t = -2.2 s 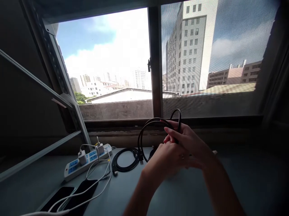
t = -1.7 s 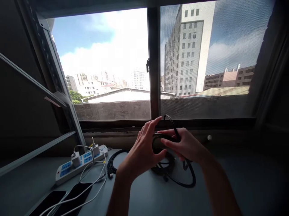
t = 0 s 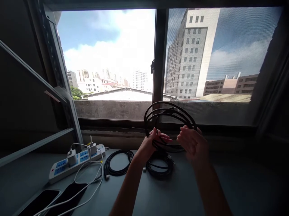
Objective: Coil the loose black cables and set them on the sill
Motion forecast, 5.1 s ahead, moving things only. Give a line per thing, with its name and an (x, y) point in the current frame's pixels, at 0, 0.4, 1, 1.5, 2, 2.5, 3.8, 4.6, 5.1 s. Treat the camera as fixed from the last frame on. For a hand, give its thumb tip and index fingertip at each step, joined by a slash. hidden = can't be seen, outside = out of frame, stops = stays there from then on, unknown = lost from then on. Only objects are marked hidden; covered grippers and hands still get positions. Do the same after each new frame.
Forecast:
black HDMI cable: (170, 126) (160, 138) (165, 140) (162, 143) (162, 144) (161, 147) (153, 143) (158, 153) (162, 162)
left hand: (158, 128)/(162, 136) (149, 127)/(147, 131) (157, 128)/(151, 135) (158, 127)/(153, 136) (138, 119)/(133, 143) (145, 121)/(137, 139) (145, 123)/(139, 134) (160, 137)/(148, 143) (153, 155)/(151, 149)
right hand: (180, 128)/(193, 142) (163, 130)/(167, 122) (170, 124)/(167, 119) (164, 127)/(165, 121) (160, 146)/(173, 152) unknown

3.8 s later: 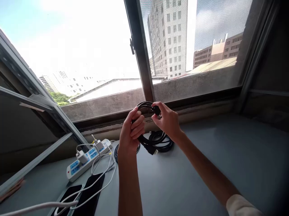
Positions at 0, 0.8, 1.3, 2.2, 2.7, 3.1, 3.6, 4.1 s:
black HDMI cable: (149, 125) (156, 132) (163, 139) (166, 142) (162, 142) stops
left hand: (137, 109)/(134, 121) (155, 118)/(145, 127) (154, 135)/(152, 131) (159, 137)/(152, 133) (150, 124)/(148, 123) (128, 110)/(130, 128) (127, 112)/(129, 131) (117, 112)/(119, 134)
right hand: (156, 115)/(153, 107) (161, 118)/(160, 116) (165, 132)/(166, 130) (166, 134)/(168, 130) (160, 131)/(158, 126) (158, 109)/(157, 116) (184, 96)/(190, 111) (204, 94)/(203, 114)

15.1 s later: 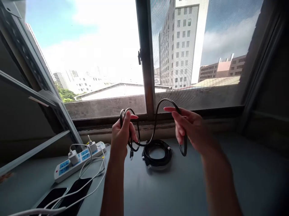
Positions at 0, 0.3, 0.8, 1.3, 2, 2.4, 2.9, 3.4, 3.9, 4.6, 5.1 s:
black HDMI cable: (154, 127) (154, 122) (148, 119) (155, 122) (158, 121) (161, 134) (159, 144) (149, 141) (164, 121) (167, 109) (159, 114)
left hand: (131, 112)/(139, 119) (116, 111)/(128, 129) (122, 118)/(127, 144) (122, 125)/(133, 150) (170, 142)/(157, 152) (157, 131)/(151, 129) (142, 124)/(145, 118) (136, 120)/(129, 136) (145, 120)/(145, 131) (151, 117)/(155, 125) (136, 112)/(143, 121)
right hand: (173, 113)/(164, 111) (201, 100)/(192, 95) (176, 109)/(171, 104) (172, 107)/(161, 105) (156, 125)/(154, 116) (163, 122)/(159, 122) (165, 133)/(163, 137) (155, 129)/(166, 137) (176, 118)/(194, 139) (180, 113)/(190, 129) (174, 112)/(186, 97)

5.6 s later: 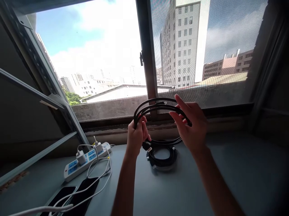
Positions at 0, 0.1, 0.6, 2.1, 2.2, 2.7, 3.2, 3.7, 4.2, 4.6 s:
black HDMI cable: (162, 120) (163, 120) (164, 125) (153, 139) (152, 140) (147, 131) (148, 134) (157, 139) (165, 144) (164, 150)
left hand: (145, 114)/(147, 122) (145, 114)/(148, 123) (154, 117)/(150, 125) (144, 118)/(139, 134) (140, 118)/(133, 137) (132, 115)/(132, 131) (135, 114)/(136, 128) (147, 120)/(148, 126) (157, 133)/(158, 133) (155, 142)/(155, 140)
right hand: (172, 113)/(173, 97) (173, 112)/(174, 97) (175, 109)/(172, 103) (157, 125)/(162, 135) (157, 129)/(162, 141) (148, 130)/(151, 114) (153, 121)/(149, 113) (157, 127)/(157, 121) (169, 132)/(165, 129) (167, 141)/(167, 140)

